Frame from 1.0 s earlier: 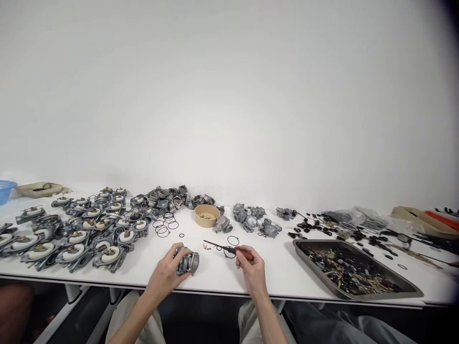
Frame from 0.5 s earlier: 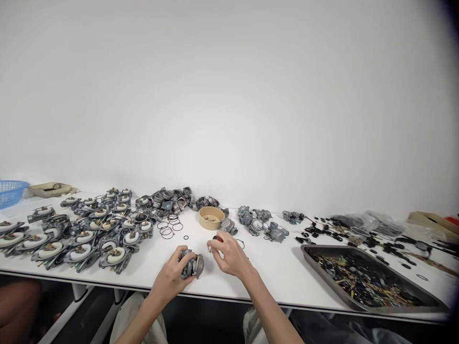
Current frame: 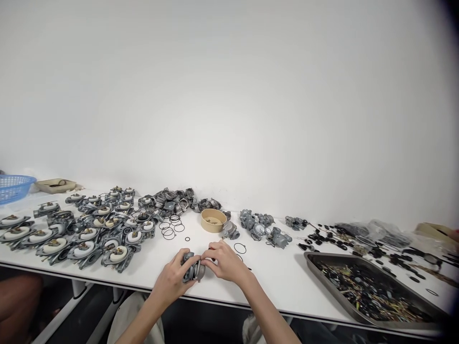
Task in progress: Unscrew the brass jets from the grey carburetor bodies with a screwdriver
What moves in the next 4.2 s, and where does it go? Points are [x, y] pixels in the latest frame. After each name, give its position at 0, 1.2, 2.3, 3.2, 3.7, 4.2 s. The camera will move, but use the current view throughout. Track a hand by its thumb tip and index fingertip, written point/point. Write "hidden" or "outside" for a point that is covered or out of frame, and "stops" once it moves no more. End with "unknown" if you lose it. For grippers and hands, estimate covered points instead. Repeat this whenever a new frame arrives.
grey carburetor body with white float: [189, 268] [181, 258] [165, 247] [167, 245] [173, 249] [177, 255]
grey metal float bowl cover: [200, 269] [226, 234] [191, 220] stops
grey metal float bowl cover: hidden hidden hidden [197, 207] [199, 203] [190, 229]
left hand: [190, 276]/[199, 257] [190, 261]/[186, 245] [171, 239]/[168, 237] [176, 244]/[170, 236] [182, 254]/[173, 237] [184, 264]/[179, 244]
right hand: [203, 261]/[202, 262] [222, 245]/[222, 226] [189, 205]/[191, 202] [195, 200]/[199, 197] [201, 202]/[202, 201] [196, 234]/[195, 228]

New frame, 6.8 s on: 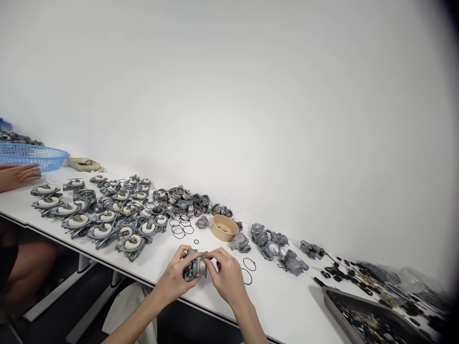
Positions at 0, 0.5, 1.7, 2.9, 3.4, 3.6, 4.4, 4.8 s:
red and black screwdriver: hidden hidden hidden [214, 261] [222, 267] [225, 270] [237, 279] [237, 276]
grey carburetor body with white float: [191, 268] [190, 268] [179, 251] [186, 257] [188, 260] [190, 264] stops
grey metal float bowl cover: [202, 269] [200, 268] [191, 245] [193, 245] [196, 248] [197, 250] [201, 265] [202, 267]
small brass screw: [196, 267] [196, 267] [196, 267] [198, 252] hidden hidden hidden hidden
left hand: [193, 275]/[202, 255] [193, 274]/[201, 254] [192, 254]/[187, 237] [193, 250]/[194, 246] [200, 262]/[198, 251] [199, 259]/[199, 252] [202, 276]/[201, 255] [201, 279]/[202, 256]
right hand: [209, 259]/[204, 261] [206, 259]/[198, 258] [209, 258]/[203, 258] [200, 257]/[194, 252] [204, 261]/[198, 255] [205, 262]/[200, 258] [243, 264]/[243, 264] [244, 274]/[244, 274]

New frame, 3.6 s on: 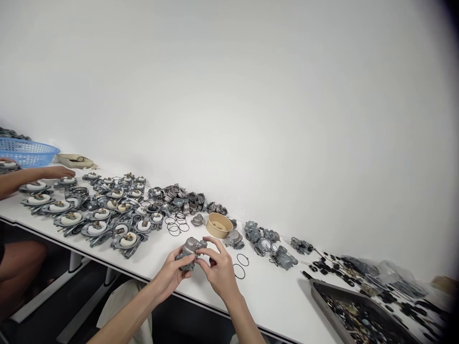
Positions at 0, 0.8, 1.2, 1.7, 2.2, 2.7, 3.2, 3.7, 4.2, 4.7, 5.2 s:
red and black screwdriver: [220, 264] [231, 272] [230, 270] [230, 274] stops
grey metal float bowl cover: [193, 246] [196, 260] [197, 262] stops
left hand: [195, 254]/[194, 248] [197, 270]/[196, 250] [196, 273]/[198, 251] [196, 274]/[198, 253] [197, 274]/[198, 253] [197, 269]/[198, 253] [198, 269]/[199, 254] [198, 269]/[200, 254] [198, 269]/[199, 255] [197, 268]/[198, 253] [196, 266]/[197, 254]
right hand: [200, 257]/[195, 253] [237, 258]/[237, 258] [237, 268]/[238, 268] [238, 270]/[238, 272] [238, 270]/[237, 271] [240, 266]/[237, 272] [238, 268]/[236, 269] [236, 269]/[238, 275] [236, 270]/[236, 273] stops

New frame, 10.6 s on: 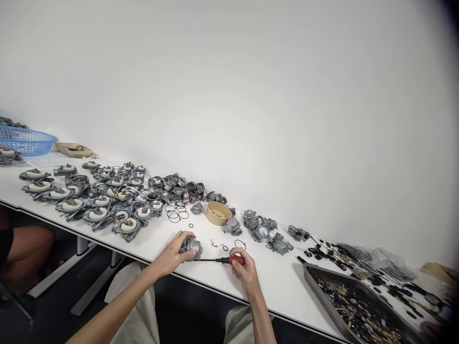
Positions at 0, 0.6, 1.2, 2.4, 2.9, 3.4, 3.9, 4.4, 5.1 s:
red and black screwdriver: [225, 260] [225, 260] [225, 259] [227, 257] [233, 253] [229, 252] stops
left hand: [194, 250]/[195, 239] [195, 250]/[196, 239] [195, 251]/[196, 239] [194, 250]/[195, 239] [194, 252]/[195, 239] [194, 257]/[198, 242] [194, 260]/[199, 243] [194, 263]/[201, 246] [191, 262]/[201, 246]
right hand: [232, 258]/[232, 257] [233, 256]/[232, 257] [233, 254]/[232, 256] [235, 253]/[235, 256] [242, 252]/[241, 253] [239, 254]/[237, 251] stops

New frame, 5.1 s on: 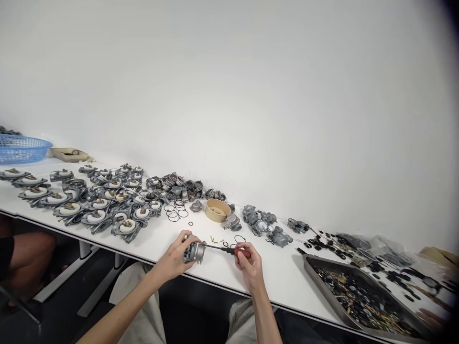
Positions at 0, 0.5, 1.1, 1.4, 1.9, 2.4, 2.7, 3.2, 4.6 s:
red and black screwdriver: [229, 250] [230, 251] [228, 251] [229, 250] [229, 253] [228, 249] [231, 244] [235, 272] [232, 253]
grey carburetor body with white float: [189, 252] [189, 252] [189, 252] [190, 252] [189, 252] [189, 250] [186, 246] [179, 237] [179, 236]
grey metal float bowl cover: [200, 252] [199, 251] [199, 252] [200, 252] [199, 252] [198, 249] [196, 246] [191, 232] [190, 233]
left hand: [192, 260]/[201, 243] [190, 260]/[200, 244] [190, 259]/[199, 243] [190, 260]/[199, 243] [189, 258]/[199, 243] [189, 258]/[198, 241] [191, 254]/[196, 237] [189, 232]/[188, 226] [193, 239]/[186, 227]
right hand: [239, 250]/[238, 248] [240, 246]/[236, 251] [239, 248]/[236, 252] [238, 249]/[237, 251] [238, 245]/[234, 254] [236, 252]/[235, 249] [242, 246]/[243, 241] [218, 235]/[213, 236] [230, 229]/[226, 228]

